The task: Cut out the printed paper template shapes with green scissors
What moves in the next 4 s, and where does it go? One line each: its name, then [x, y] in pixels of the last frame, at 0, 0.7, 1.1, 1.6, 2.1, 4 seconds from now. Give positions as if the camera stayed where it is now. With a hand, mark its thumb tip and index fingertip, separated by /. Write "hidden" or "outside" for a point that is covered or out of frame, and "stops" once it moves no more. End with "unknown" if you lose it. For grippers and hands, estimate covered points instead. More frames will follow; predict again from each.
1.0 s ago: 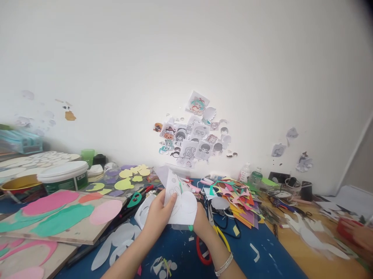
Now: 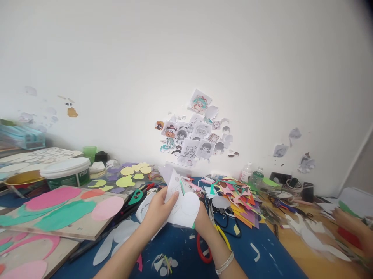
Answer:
green scissors: [184, 189] [184, 191] [183, 197] [183, 199] [183, 201] [192, 201]
white printed paper template: [181, 202] [180, 205] [180, 208] [180, 210] [180, 212] [178, 194]
left hand: [179, 191]/[180, 190] [179, 193]/[180, 195] [176, 190]/[176, 198] [178, 191]/[176, 202] [179, 193]/[177, 204] [176, 192]/[176, 190]
right hand: [185, 202]/[180, 201] [181, 208]/[179, 209] [182, 209]/[178, 212] [182, 210]/[180, 216] [180, 212]/[175, 213] [184, 205]/[183, 204]

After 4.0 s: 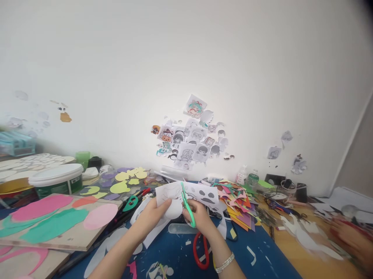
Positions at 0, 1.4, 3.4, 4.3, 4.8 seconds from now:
green scissors: [188, 206] [187, 207] [181, 211] [180, 213] [180, 214]
white printed paper template: [174, 199] [173, 202] hidden [161, 194] [162, 189]
right hand: [180, 210]/[179, 210] [182, 209]/[179, 213] [174, 219]/[172, 216] [172, 221]/[171, 219] [171, 223]/[172, 220]

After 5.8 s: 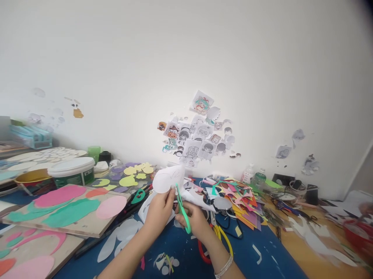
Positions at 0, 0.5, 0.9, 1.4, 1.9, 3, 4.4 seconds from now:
white printed paper template: [169, 180] [169, 180] [175, 177] [175, 178] [175, 177] [175, 179] [175, 184]

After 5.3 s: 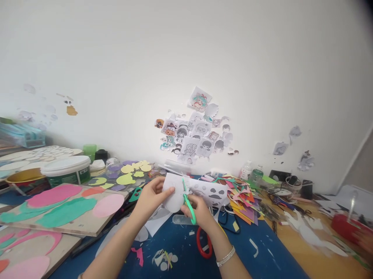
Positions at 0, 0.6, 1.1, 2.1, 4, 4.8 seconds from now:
green scissors: [188, 202] [188, 206] [191, 205] [195, 206] [194, 194] [185, 193]
white printed paper template: [176, 191] [175, 197] [177, 198] [181, 200] [186, 200] [182, 204]
left hand: [175, 188]/[173, 180] [179, 192]/[179, 191] [182, 189]/[180, 189] [185, 194]/[182, 191] [178, 190]/[177, 196] [174, 189]/[172, 186]
right hand: [180, 209]/[181, 208] [181, 212]/[177, 215] [181, 209]/[178, 215] [184, 209]/[178, 200] [188, 197]/[182, 199] [182, 208]/[179, 205]

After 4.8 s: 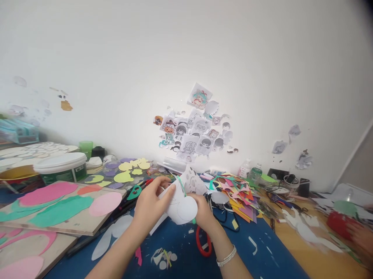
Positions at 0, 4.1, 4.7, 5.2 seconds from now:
green scissors: [184, 191] [184, 189] [183, 193] [183, 200]
white printed paper template: [181, 203] [182, 208] [180, 210] [177, 214]
left hand: [174, 187]/[172, 184] [176, 191]/[167, 200] [176, 191]/[167, 201] [173, 193]/[163, 201]
right hand: [182, 206]/[178, 204] [183, 203]/[190, 211] [184, 206]/[192, 212] [184, 214]/[190, 219]

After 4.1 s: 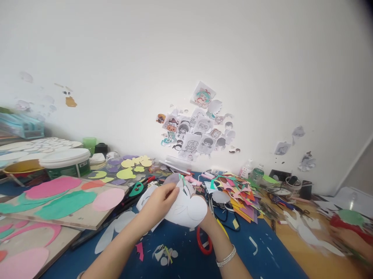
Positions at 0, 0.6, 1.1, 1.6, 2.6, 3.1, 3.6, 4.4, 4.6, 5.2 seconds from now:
green scissors: [186, 188] [185, 191] [185, 198] [186, 199] [182, 195] [182, 196] [182, 197] [183, 197] [182, 197] [186, 189]
white printed paper template: [184, 205] [182, 208] [179, 212] [179, 215] [179, 213] [179, 214] [179, 215] [177, 215] [177, 215] [185, 207]
left hand: [178, 188]/[169, 197] [178, 189]/[169, 198] [175, 190]/[166, 198] [176, 193]/[165, 199] [176, 192]/[165, 198] [176, 192]/[165, 198] [176, 193]/[166, 200] [175, 193]/[164, 199] [174, 194]/[163, 199] [181, 195]/[175, 205]
right hand: [184, 201]/[191, 209] [186, 204]/[193, 210] [186, 212]/[191, 217] [187, 213]/[191, 218] [183, 210]/[181, 217] [182, 214]/[182, 219] [181, 214]/[180, 219] [183, 213]/[184, 218] [182, 214]/[182, 217] [186, 205]/[185, 207]

